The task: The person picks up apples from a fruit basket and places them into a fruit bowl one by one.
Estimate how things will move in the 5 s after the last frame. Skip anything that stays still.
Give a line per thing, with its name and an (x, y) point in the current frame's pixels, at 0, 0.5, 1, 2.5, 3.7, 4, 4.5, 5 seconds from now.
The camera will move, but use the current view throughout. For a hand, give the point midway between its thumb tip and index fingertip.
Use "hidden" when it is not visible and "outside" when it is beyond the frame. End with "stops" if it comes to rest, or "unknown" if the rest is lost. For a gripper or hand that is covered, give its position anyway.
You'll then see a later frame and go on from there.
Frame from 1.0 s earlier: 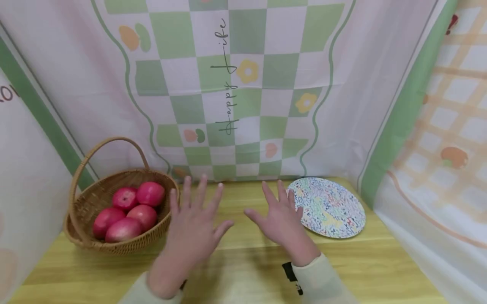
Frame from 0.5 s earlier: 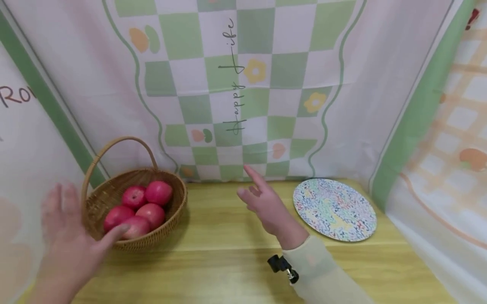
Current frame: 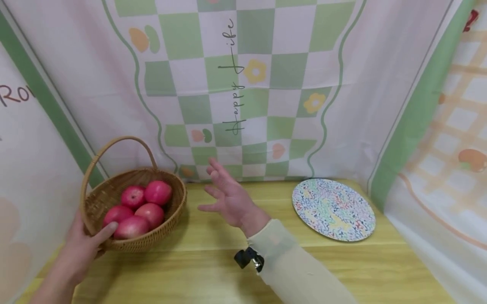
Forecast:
wicker basket with handle: (135, 208) (140, 208) (160, 206) (206, 205) (203, 204) stops
red apple: (157, 193) (162, 192) (192, 195) (229, 196) (226, 191) (219, 192) (232, 198) (285, 206)
red apple: (150, 215) (153, 214) (175, 213) (211, 212) stops
red apple: (132, 228) (137, 228) (158, 228) (209, 232) (206, 229) stops
red apple: (133, 197) (137, 194) (166, 191) (204, 189) stops
red apple: (117, 218) (121, 215) (146, 210) (183, 207) (185, 212) stops
left hand: (115, 211) (129, 219) (145, 218) (190, 217) (190, 218) (187, 218) (183, 218) (183, 217)
right hand: (220, 165) (202, 169) (210, 178) (236, 189) (236, 188) (232, 190) (249, 194) (303, 201)

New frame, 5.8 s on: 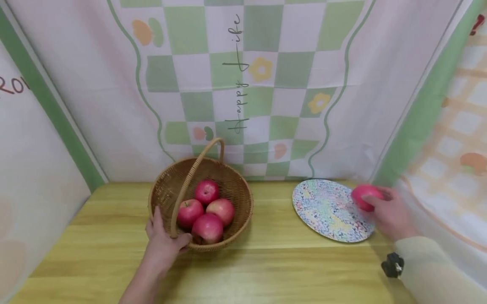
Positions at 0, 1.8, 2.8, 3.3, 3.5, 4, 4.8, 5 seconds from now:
wicker basket with handle: (201, 203) (203, 204) (205, 203) (207, 204) stops
red apple: (368, 198) (348, 191) stops
left hand: (182, 220) (184, 221) (187, 221) (191, 219) stops
right hand: (377, 190) (363, 168) (245, 191) (232, 208) (233, 214) (234, 218) (231, 215) (229, 213)

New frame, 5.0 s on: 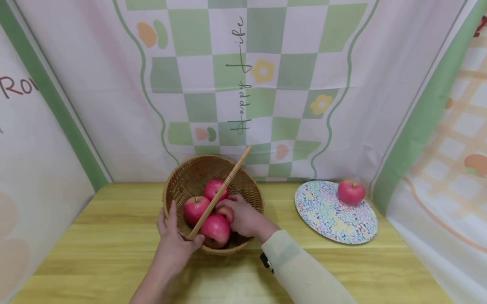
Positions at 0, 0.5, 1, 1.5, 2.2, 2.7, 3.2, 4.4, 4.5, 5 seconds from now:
red apple: (225, 214) (228, 208) (233, 201) (237, 199) (263, 190) (307, 185) (322, 196) (318, 191) (316, 192) (317, 186)
right hand: (232, 213) (234, 208) (242, 197) (249, 193) (280, 186) (324, 179) (336, 190) (338, 194) (332, 191) (333, 188)

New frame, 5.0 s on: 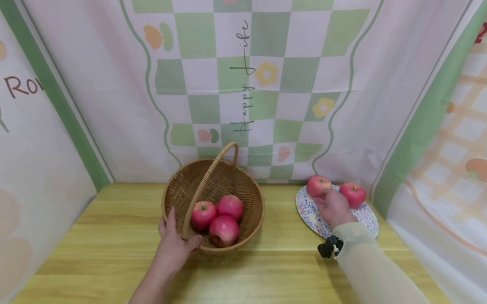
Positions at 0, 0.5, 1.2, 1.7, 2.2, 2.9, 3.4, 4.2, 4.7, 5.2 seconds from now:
red apple: (224, 231) (224, 231) (224, 231) (224, 231) (224, 231) (223, 232) (223, 234) (224, 235) (227, 222) (248, 203)

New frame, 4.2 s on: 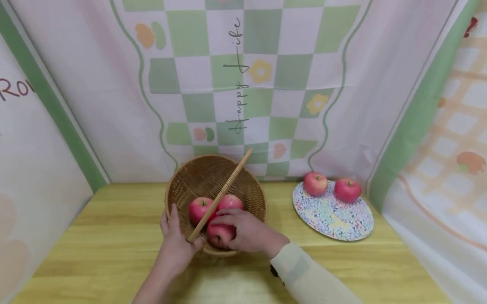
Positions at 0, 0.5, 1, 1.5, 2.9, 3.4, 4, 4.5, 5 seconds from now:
red apple: (221, 232) (223, 219) (244, 200) (282, 188) (358, 212) (366, 215) stops
right hand: (227, 234) (233, 216) (259, 192) (299, 181) (371, 207) (380, 210) (396, 208) (368, 181) (293, 182)

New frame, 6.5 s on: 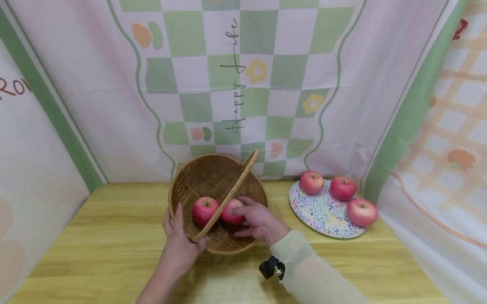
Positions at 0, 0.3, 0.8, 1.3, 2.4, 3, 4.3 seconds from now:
red apple: (233, 212) (230, 217) (228, 223) (225, 212) (265, 197) (302, 195) (307, 200)
right hand: (242, 203) (235, 211) (232, 220) (239, 207) (281, 200) (315, 196) (315, 198)

